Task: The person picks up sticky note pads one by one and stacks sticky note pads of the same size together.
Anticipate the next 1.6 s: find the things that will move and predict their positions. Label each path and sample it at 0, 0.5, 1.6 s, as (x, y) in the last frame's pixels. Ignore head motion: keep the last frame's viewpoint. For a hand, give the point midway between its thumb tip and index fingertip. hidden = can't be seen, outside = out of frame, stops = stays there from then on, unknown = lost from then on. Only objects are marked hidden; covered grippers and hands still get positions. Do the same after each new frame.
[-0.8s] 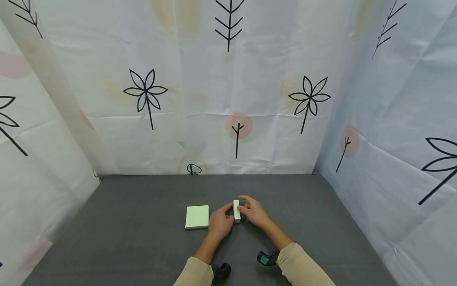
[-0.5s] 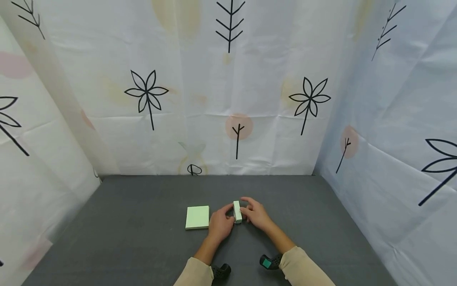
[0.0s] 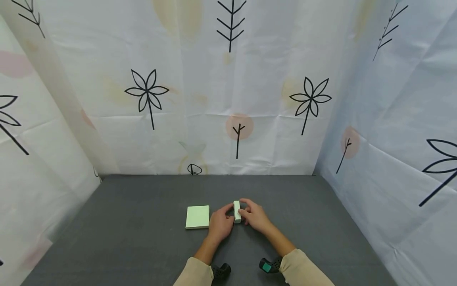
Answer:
right hand: (238, 206) (237, 206) (262, 216)

